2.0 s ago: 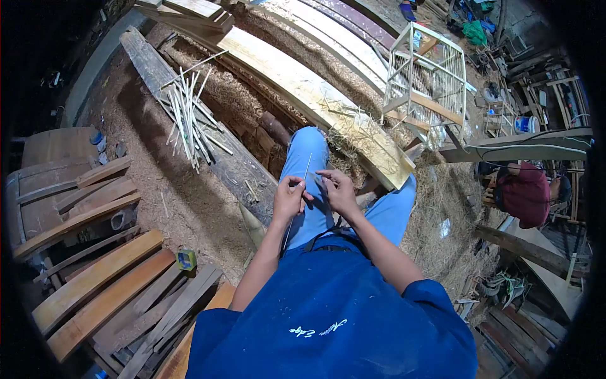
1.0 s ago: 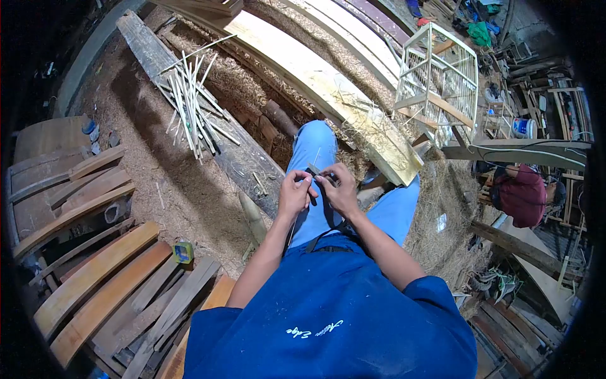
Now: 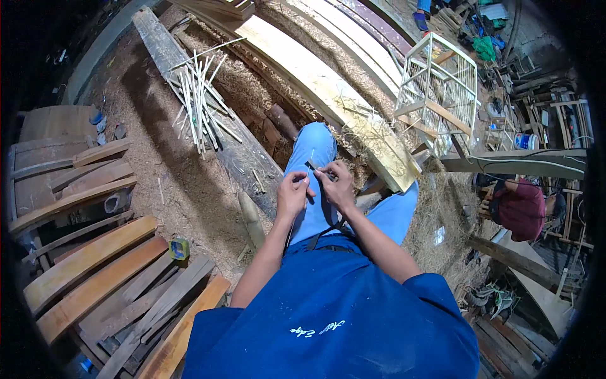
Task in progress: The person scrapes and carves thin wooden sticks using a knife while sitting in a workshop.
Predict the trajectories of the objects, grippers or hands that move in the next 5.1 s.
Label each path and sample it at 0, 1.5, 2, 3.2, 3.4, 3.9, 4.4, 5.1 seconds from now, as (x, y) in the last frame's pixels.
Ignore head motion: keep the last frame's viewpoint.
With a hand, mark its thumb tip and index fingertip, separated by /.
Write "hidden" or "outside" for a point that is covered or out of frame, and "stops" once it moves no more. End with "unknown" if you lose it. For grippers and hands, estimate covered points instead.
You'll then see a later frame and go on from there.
thin wooden stick: (302, 192) (306, 205) (307, 191) (308, 186) (308, 187) (305, 197) (307, 187) (305, 206)
left hand: (307, 178)/(307, 177) (308, 193)/(307, 190) (314, 181)/(314, 179) (313, 177)/(313, 176) (310, 178)/(312, 179) (311, 187)/(311, 189) (312, 177)/(313, 179) (306, 202)/(309, 202)

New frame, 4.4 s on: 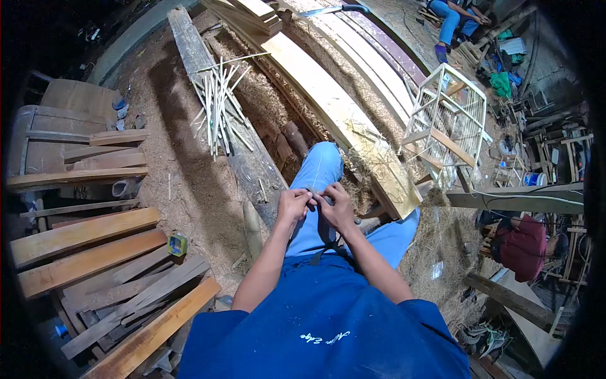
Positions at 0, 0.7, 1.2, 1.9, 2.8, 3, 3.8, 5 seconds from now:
carving knife: (327, 199) (332, 184) (330, 191) (332, 185) (335, 181) (326, 200) (330, 189) (356, 189)
thin wooden stick: (307, 201) (302, 219) (310, 199) (302, 213) (308, 204) (309, 199) (308, 203) (317, 205)
left hand: (313, 191)/(314, 194) (304, 214)/(306, 215) (315, 188)/(318, 191) (304, 207)/(309, 208) (311, 201)/(312, 202) (311, 198)/(314, 200) (312, 201)/(312, 202) (311, 218)/(315, 215)
right hand: (317, 196)/(323, 195) (322, 181)/(329, 181) (321, 188)/(327, 188) (322, 182)/(328, 181) (326, 179)/(333, 177) (319, 198)/(324, 195) (320, 187)/(326, 184) (343, 170)/(338, 179)

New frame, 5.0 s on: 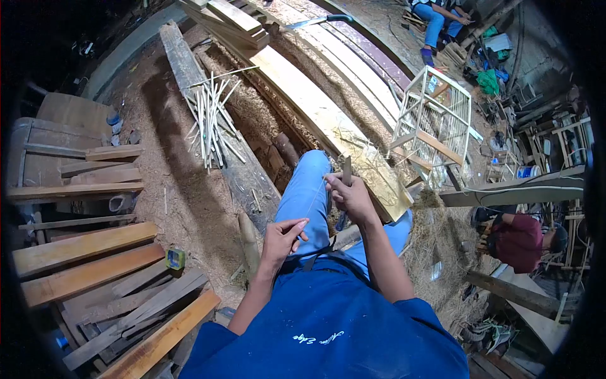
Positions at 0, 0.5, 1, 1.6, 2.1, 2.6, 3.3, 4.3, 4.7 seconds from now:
carving knife: (345, 192) (356, 190) (386, 188) (397, 216) (394, 235) (447, 234) (449, 243) (416, 273) (425, 270)
thin wooden stick: (308, 210) (320, 208) (338, 199) (366, 193) (384, 204) (407, 201) (429, 195) (440, 222) (441, 225)
left hand: (302, 223)/(307, 221) (309, 223)/(314, 222) (309, 224)/(313, 219) (343, 207)/(351, 211) (362, 212)/(368, 215) (355, 200)/(354, 195) (385, 206)/(388, 202) (393, 233)/(391, 235) (390, 242)/(388, 243)
right hand: (331, 175)/(327, 184) (340, 175)/(338, 184) (372, 167)/(368, 170) (411, 190)/(381, 181) (386, 216)/(380, 192) (457, 210)/(440, 202) (473, 222)/(463, 203) (420, 256)/(403, 229) (432, 256)/(419, 227)

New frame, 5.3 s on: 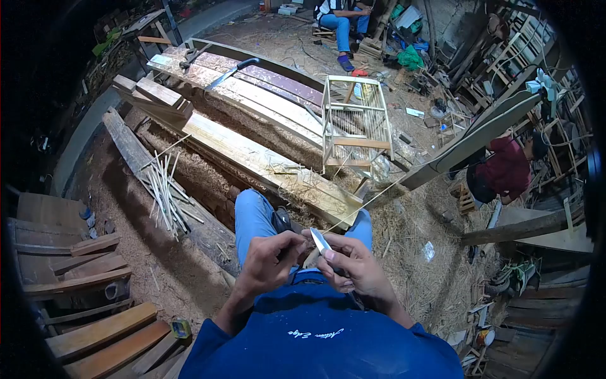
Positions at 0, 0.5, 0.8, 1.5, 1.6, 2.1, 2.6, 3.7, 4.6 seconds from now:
carving knife: (334, 264) (354, 254) (381, 247) (367, 246) (369, 245) (373, 238) (339, 251) (341, 255) (371, 239)
thin wooden stick: (352, 213) (345, 219) (338, 225) (344, 218) (342, 218) (343, 213) (345, 210) (346, 211) (344, 217)
left hand: (300, 247)/(301, 245) (288, 245)/(293, 245) (284, 249)/(288, 250) (292, 247)/(295, 246) (290, 248)/(293, 248) (289, 242)/(294, 243) (301, 238)/(303, 240) (305, 239)/(307, 241) (295, 246)/(297, 245)
right hand: (326, 253)/(307, 233) (348, 237)/(334, 215) (383, 221)/(370, 198) (356, 227)/(343, 208) (362, 223)/(349, 203) (377, 214)/(363, 194) (337, 233)/(320, 217) (334, 238)/(311, 226) (365, 218)/(348, 202)

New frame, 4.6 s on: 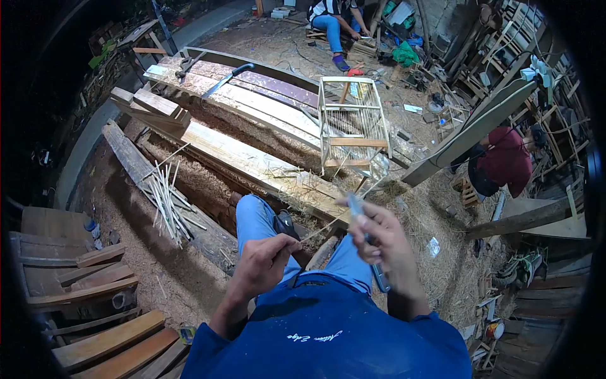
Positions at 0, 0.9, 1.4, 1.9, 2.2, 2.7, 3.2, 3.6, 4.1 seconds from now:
carving knife: (366, 239) (376, 215) (385, 225) (380, 230) (378, 229) (355, 186) (348, 230) (346, 227) (331, 246)
thin wooden stick: (340, 218) (325, 217) (309, 210) (296, 199) (309, 187) (324, 183) (325, 216) (326, 216) (337, 173)
left hand: (292, 248)/(294, 247) (270, 244)/(274, 245) (259, 210)/(255, 205) (266, 194)/(264, 183) (258, 179)/(259, 170) (315, 201)/(318, 196) (296, 214)/(303, 205) (298, 223)/(308, 213) (301, 226)/(307, 216)
right hand: (359, 218)/(342, 203) (361, 192)/(360, 195) (373, 202)/(372, 201) (368, 206)/(367, 204) (371, 200)/(362, 200) (334, 161)/(328, 165) (352, 199)/(352, 176) (340, 199)/(323, 190) (320, 223)/(303, 210)

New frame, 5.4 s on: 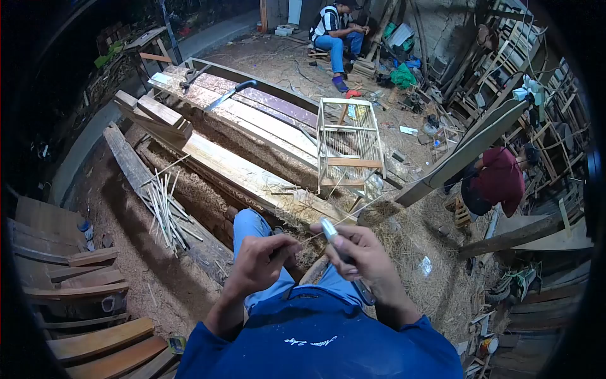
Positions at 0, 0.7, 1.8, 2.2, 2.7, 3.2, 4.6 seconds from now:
carving knife: (344, 257) (368, 247) (363, 247) (366, 244) (364, 243) (323, 269) (380, 242)
thin wooden stick: (345, 218) (328, 218) (336, 219) (337, 222) (328, 215) (338, 220) (329, 219)
left hand: (292, 246)/(296, 245) (276, 249)/(284, 247) (287, 247)/(291, 245) (284, 251)/(289, 247) (279, 249)/(285, 246) (297, 246)/(299, 242) (279, 248)/(281, 248)
right hand: (335, 238)/(316, 228) (366, 222)/(360, 194) (354, 223)/(338, 209) (361, 221)/(344, 208) (363, 222)/(356, 196) (314, 250)/(298, 235) (379, 214)/(371, 191)

